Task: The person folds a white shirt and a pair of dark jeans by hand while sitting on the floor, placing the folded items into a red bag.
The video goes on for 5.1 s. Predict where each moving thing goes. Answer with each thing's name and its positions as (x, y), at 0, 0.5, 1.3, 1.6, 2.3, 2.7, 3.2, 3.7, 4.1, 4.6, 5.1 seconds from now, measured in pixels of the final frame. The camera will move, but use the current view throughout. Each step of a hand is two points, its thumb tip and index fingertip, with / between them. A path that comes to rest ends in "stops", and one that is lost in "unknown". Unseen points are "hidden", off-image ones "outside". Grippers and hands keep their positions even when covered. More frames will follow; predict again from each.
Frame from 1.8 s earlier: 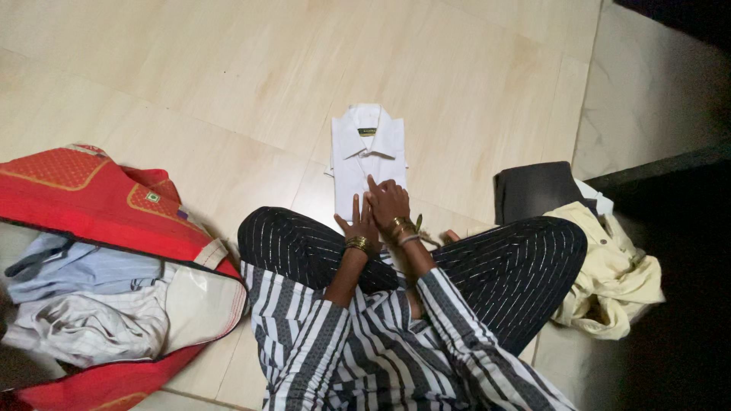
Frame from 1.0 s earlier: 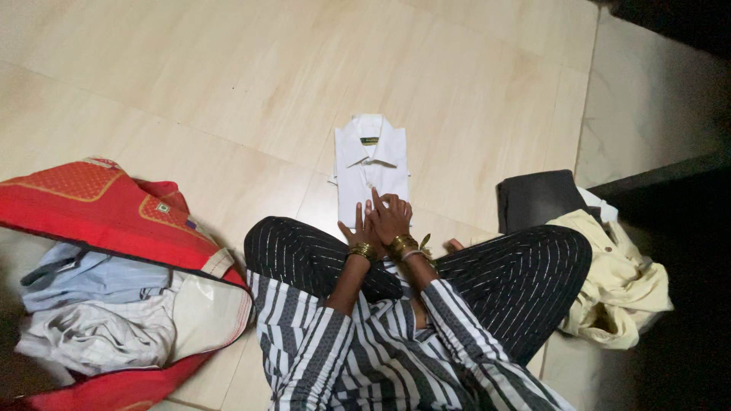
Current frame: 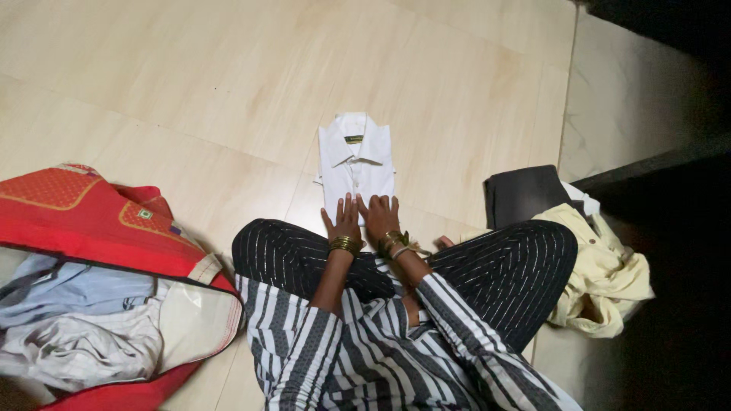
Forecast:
left hand: (364, 243)/(354, 199) (365, 246)/(354, 200) (366, 238)/(359, 215) (368, 240)/(359, 213) (374, 248)/(358, 207) (371, 243)/(357, 203) (371, 241)/(358, 201) (354, 235)/(357, 208) (363, 254)/(358, 210) (373, 182)/(342, 161) (367, 176)/(346, 165)
right hand: (367, 218)/(358, 195) (367, 209)/(355, 189) (352, 200)/(348, 176) (351, 199)/(348, 174) (363, 206)/(358, 182) (361, 205)/(358, 181) (363, 204)/(367, 173) (351, 181)/(373, 161) (357, 187)/(373, 164) (359, 200)/(374, 172) (360, 198)/(373, 174)

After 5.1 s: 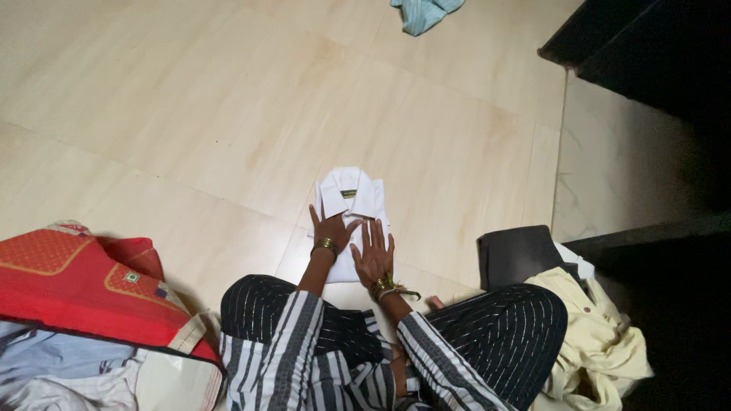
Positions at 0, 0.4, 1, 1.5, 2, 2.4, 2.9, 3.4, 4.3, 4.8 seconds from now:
white collared shirt: (352, 224) (352, 221) (354, 226) (355, 226) (357, 225) (358, 223) (353, 204) (208, 204) (55, 375) outside
left hand: (360, 221)/(340, 208) (355, 242)/(337, 217) (355, 243)/(337, 221) (357, 244)/(340, 221) (356, 243)/(340, 221) (358, 247)/(344, 231) (348, 236)/(307, 229) (203, 284)/(191, 254) (107, 383)/outside (83, 386)/outside
right hand: (352, 246)/(366, 221) (360, 244)/(368, 218) (361, 252)/(369, 226) (367, 202)/(371, 178) (364, 259)/(372, 234) (354, 243)/(371, 217) (356, 223)/(392, 205) (221, 220)/(205, 189) (50, 379)/(23, 321) outside/(29, 371)

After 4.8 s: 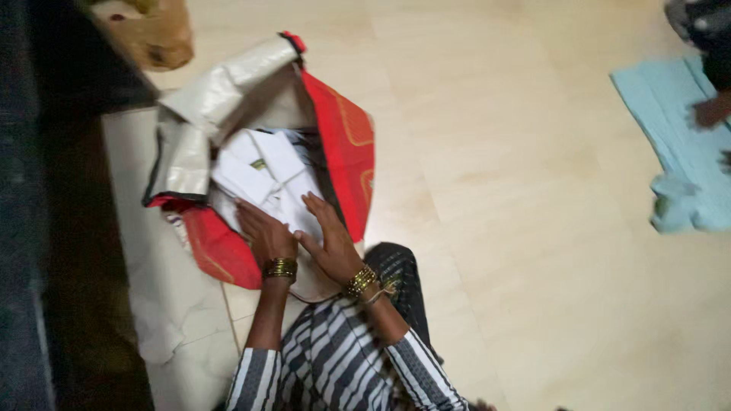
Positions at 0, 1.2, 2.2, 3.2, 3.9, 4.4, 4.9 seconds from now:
white collared shirt: (270, 188) (293, 200) stops
dark grey jeans: outside outside outside (563, 332) (612, 332) (578, 335) (552, 335)
left hand: (292, 224)/(237, 201) (492, 335)/(499, 325) (496, 321)/(495, 297) (519, 338)/(519, 290) (541, 228)/(538, 191) (484, 283)/(488, 278) (478, 260)/(454, 239)
right hand: (299, 238)/(310, 198) outside outside (593, 381)/(642, 387) outside (558, 348)/(583, 345) (468, 382)/(463, 360)

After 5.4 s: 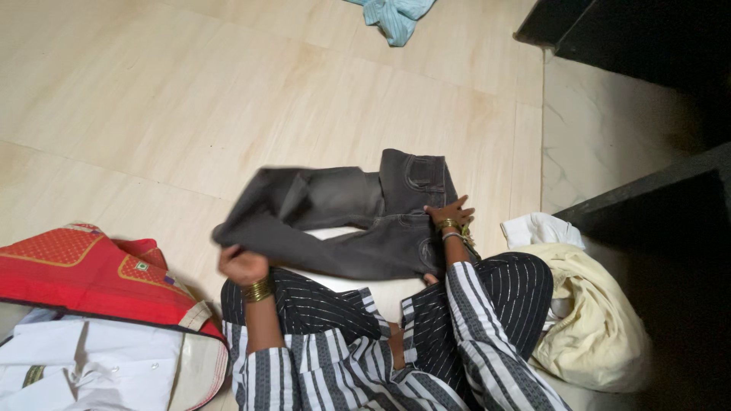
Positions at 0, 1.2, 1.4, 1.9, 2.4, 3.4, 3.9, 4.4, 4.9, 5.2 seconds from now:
dark grey jeans: (354, 217) (348, 199) (342, 195) (351, 189) (347, 185) (327, 178) (328, 181) (331, 182) (334, 189) (335, 188)
left hand: (232, 246)/(227, 231) (259, 232)/(260, 226) (250, 230)/(247, 225) (326, 239)/(322, 237) (253, 189)/(274, 201) (92, 159)/(63, 149) (288, 197)/(292, 186) (315, 240)/(316, 228) (306, 220)/(304, 215) (235, 246)/(231, 236)
right hand: (422, 205)/(469, 191) (486, 162)/(514, 150) (444, 170)/(460, 157) (370, 222)/(386, 195) (367, 219)/(382, 194) (367, 220)/(379, 195) (365, 217)/(379, 192) (455, 199)/(465, 181) (442, 247)/(451, 240) (475, 201)/(479, 202)

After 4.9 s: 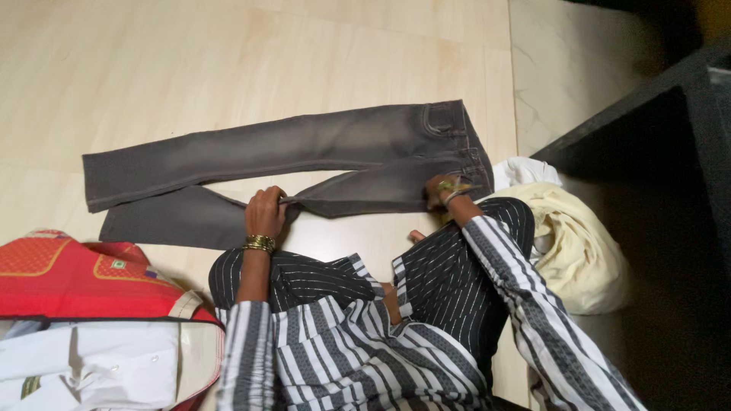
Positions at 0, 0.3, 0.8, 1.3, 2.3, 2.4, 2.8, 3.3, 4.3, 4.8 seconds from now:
dark grey jeans: (308, 166) (310, 164) (297, 137) (291, 143) (319, 169) (315, 169) (309, 172) (311, 165) (309, 172) (308, 173)
left hand: (286, 201)/(282, 196) (218, 239)/(213, 229) (115, 117)/(90, 86) (270, 181)/(253, 160) (156, 179)/(164, 186) (136, 158)/(144, 160) (114, 195)/(107, 207) (322, 181)/(315, 161) (125, 188)/(127, 190) (223, 188)/(166, 178)
right hand: (427, 209)/(435, 200) (453, 157)/(457, 158) (441, 80)/(444, 60) (391, 184)/(398, 148) (415, 186)/(420, 144) (415, 186)/(421, 144) (417, 186)/(424, 143) (335, 167)/(348, 139) (376, 158)/(393, 137) (369, 160)/(386, 140)

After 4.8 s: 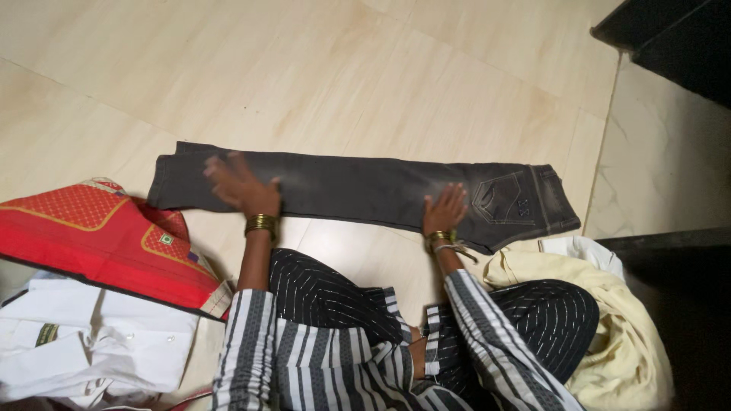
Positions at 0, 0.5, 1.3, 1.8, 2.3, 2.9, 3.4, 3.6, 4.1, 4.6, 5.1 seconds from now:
dark grey jeans: (365, 191) (363, 193) (362, 189) (361, 191) (366, 190) (369, 192) (370, 193) (373, 192) (372, 190) (370, 191) (381, 195)
left hand: (279, 181)/(230, 157) (300, 182)/(275, 155) (192, 166)/(162, 153) (197, 150)/(169, 138) (490, 328)/(504, 342) outside outside outside outside outside (350, 199)/(355, 172)
right hand: (428, 194)/(452, 179) (319, 202)/(332, 173) (466, 187)/(484, 170) (466, 187)/(485, 169) (453, 188)/(474, 173) (452, 191)/(471, 176) (412, 207)/(432, 190) (409, 214)/(425, 194) (410, 215)/(424, 195) (409, 216)/(423, 195) (413, 210)/(430, 195)

